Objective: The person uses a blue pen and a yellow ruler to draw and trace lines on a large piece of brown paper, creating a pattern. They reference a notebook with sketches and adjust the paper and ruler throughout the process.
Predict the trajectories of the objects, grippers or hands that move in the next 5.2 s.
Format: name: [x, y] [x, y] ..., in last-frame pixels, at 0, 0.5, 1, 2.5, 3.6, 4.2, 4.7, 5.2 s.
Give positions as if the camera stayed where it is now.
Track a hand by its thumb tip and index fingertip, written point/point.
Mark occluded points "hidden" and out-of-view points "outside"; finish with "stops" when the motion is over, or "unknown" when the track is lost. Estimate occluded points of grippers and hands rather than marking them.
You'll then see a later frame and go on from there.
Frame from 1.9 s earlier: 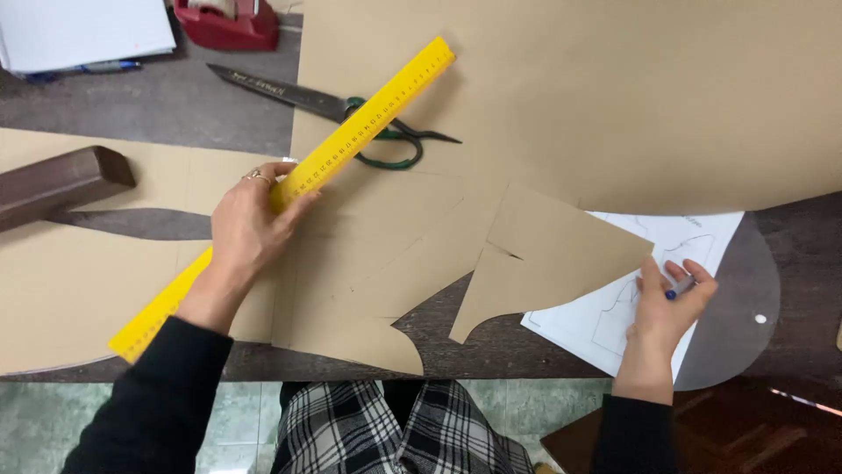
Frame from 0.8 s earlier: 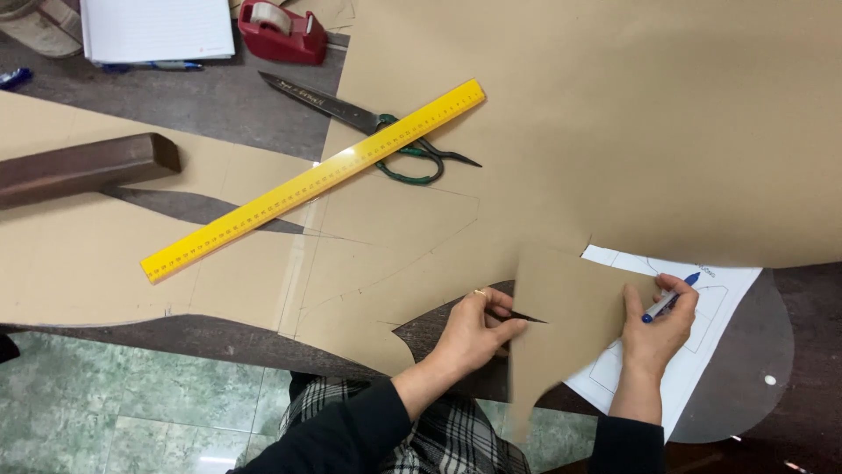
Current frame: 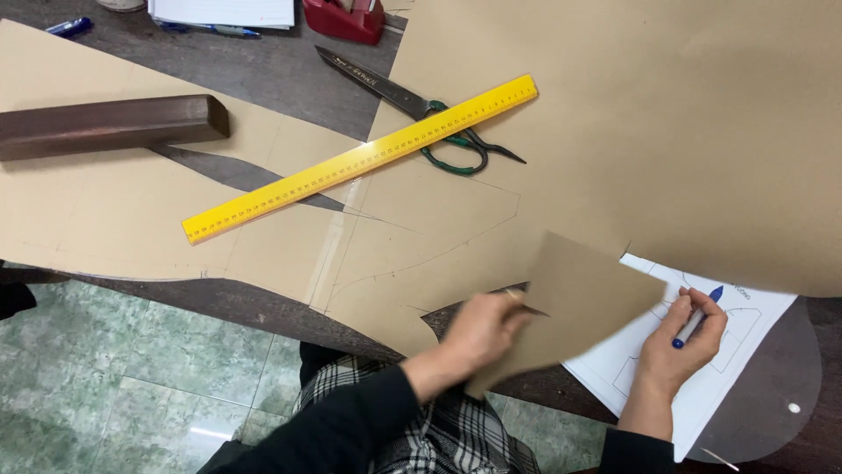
blue and silver pen: [697, 317] [590, 274] [525, 244] [575, 242] [522, 257] stops
cut brown paper pattern piece: [576, 303] [370, 215] [373, 214] [410, 220] [415, 214] stops
left hand: [529, 317]/[540, 308] [337, 236]/[324, 223] [324, 226]/[319, 226] [362, 222]/[357, 221] [367, 220]/[358, 226] [365, 220]/[360, 222] [368, 219]/[362, 221] [369, 233]/[343, 211]
right hand: [690, 301]/[693, 295] [567, 258]/[560, 243] [495, 240]/[492, 235] [567, 228]/[558, 215] [508, 248]/[502, 235] [509, 248]/[504, 237] stops

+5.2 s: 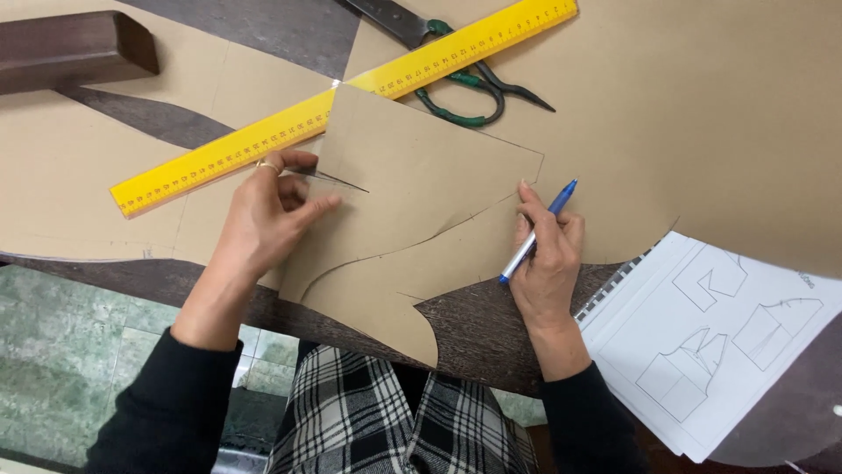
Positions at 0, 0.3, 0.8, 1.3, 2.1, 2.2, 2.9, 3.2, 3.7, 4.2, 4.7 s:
blue and silver pen: [538, 232] [538, 230] [539, 230] [540, 231] [540, 231] [541, 232] [543, 232] [543, 232] [535, 231] [516, 230] [515, 235]
left hand: [343, 198]/[311, 169] [336, 241]/[292, 182] [334, 244]/[302, 187] [333, 244]/[304, 187] [348, 255]/[381, 233] [347, 250]/[381, 246] [392, 236]/[407, 227] [395, 214]/[457, 218] [377, 236]/[459, 212] [386, 240]/[456, 216] [424, 211]/[435, 212]
right hand: [523, 216]/[517, 208] [523, 215]/[518, 208] [523, 215]/[518, 208] [524, 214]/[519, 209] [524, 215]/[519, 209] [524, 215]/[517, 210] [526, 214]/[522, 208] [525, 213]/[524, 208] [505, 217]/[520, 204] [456, 226]/[517, 191] [458, 229]/[506, 210]

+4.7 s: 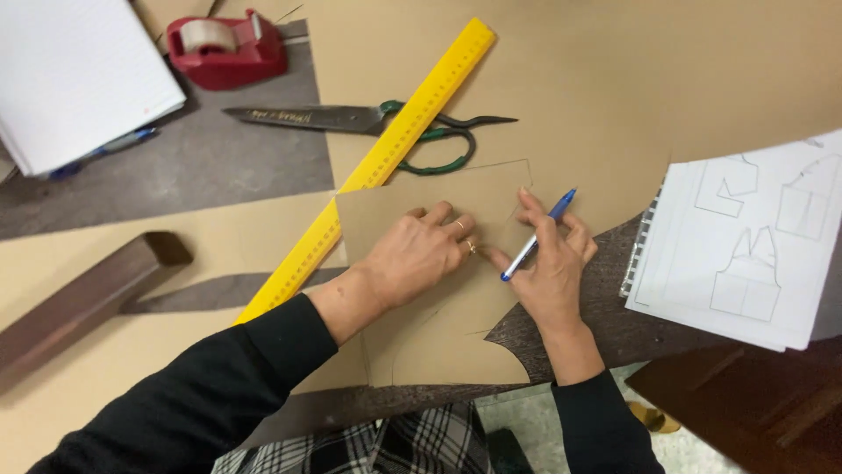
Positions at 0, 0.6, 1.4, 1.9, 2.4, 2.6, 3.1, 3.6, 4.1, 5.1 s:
blue and silver pen: [538, 236] [539, 235] [538, 234] [537, 234] [538, 234] [538, 234] [538, 236] [568, 229] [556, 228] [517, 280]
left hand: [450, 253]/[460, 248] [444, 260]/[497, 214] [418, 311]/[436, 281] [414, 316]/[435, 286] [431, 291]/[427, 286] [445, 269]/[443, 268] [420, 278]/[510, 207] [423, 274]/[511, 205] [421, 273]/[508, 208] [440, 246]/[502, 212]
right hand: [487, 254]/[520, 219] [483, 253]/[519, 222] [477, 254]/[517, 224] [476, 255]/[517, 226] [474, 254]/[517, 226] [477, 254]/[519, 223] [481, 255]/[515, 223] [554, 212]/[553, 197] [543, 207]/[545, 194] [502, 263]/[505, 245]

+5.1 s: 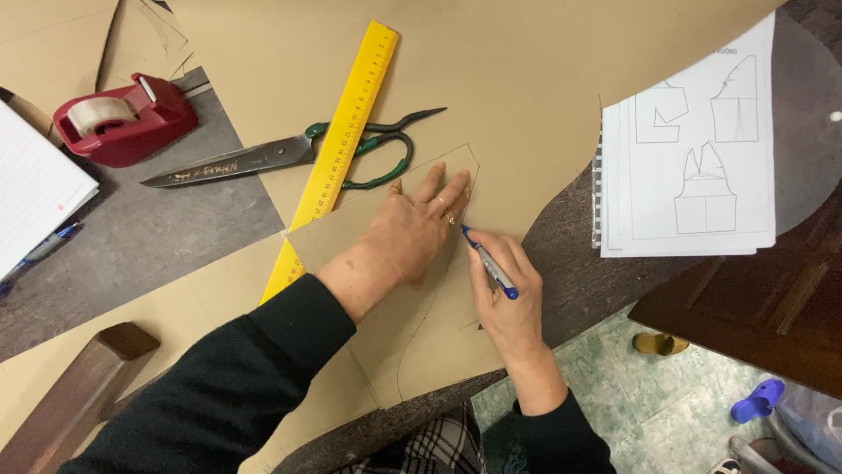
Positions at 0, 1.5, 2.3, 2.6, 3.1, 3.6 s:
blue and silver pen: [489, 262] [446, 371] [513, 355] [538, 308] [607, 222] [612, 207]
cut brown paper pattern piece: [382, 246] [385, 239] [384, 249] [384, 263] [395, 255] [358, 260]
left hand: [408, 250]/[459, 198] [418, 313]/[456, 238] [391, 303]/[417, 235] [355, 306]/[302, 275] [306, 310]/[289, 300] [300, 297]/[293, 301]
right hand: [471, 250]/[468, 232] [429, 355]/[424, 339] [491, 342]/[484, 320] [519, 300]/[507, 277] [584, 221]/[567, 203] [585, 209]/[569, 194]

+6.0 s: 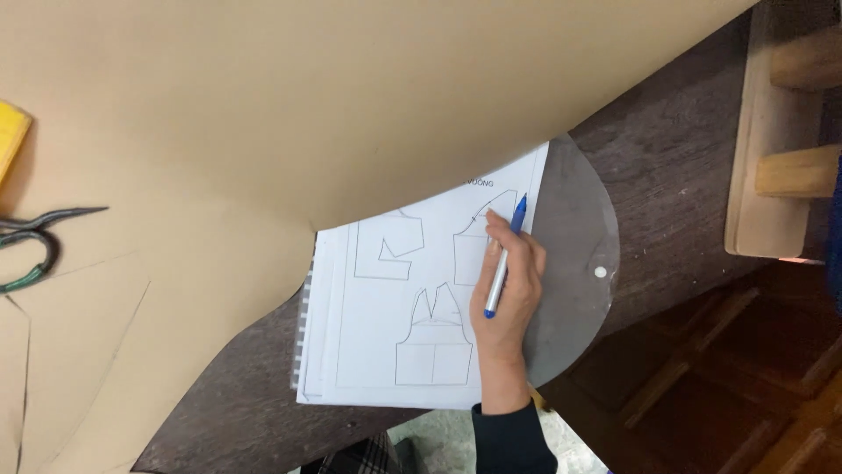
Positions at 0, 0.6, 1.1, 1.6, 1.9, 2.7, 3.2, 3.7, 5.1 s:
blue and silver pen: [507, 255] [506, 255] [493, 264] [488, 261] [487, 262] [282, 331] [134, 326] [126, 356] [123, 362]
cut brown paper pattern piece: hidden hidden outside outside outside [48, 340] [2, 373] stops
right hand: [494, 241]/[483, 230] [493, 241]/[482, 231] [478, 249]/[478, 231] [472, 250]/[471, 228] [471, 250]/[472, 231] [266, 322]/[251, 300] [113, 323]/[91, 320] [106, 358]/[78, 362] [101, 360]/[79, 365]

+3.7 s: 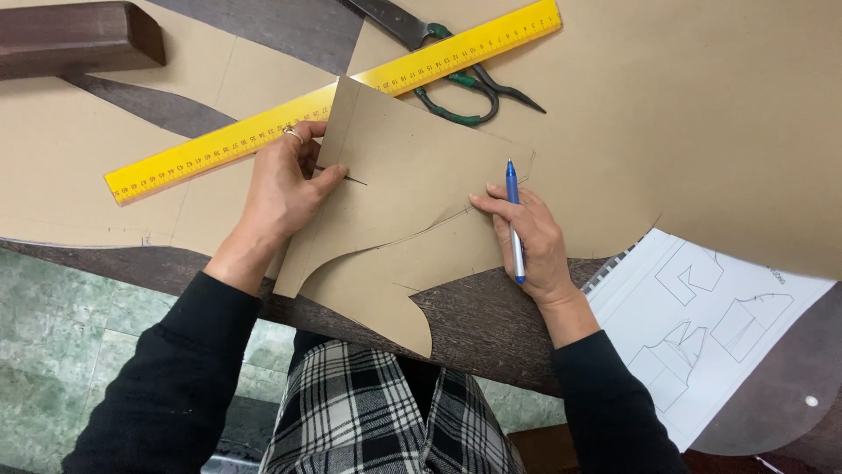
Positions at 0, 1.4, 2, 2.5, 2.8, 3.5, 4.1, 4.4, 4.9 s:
left hand: [344, 171]/[337, 139] [348, 170]/[341, 137] [348, 171]/[342, 140] [341, 177]/[321, 138] [320, 234]/[288, 177] [319, 238]/[298, 180] stops

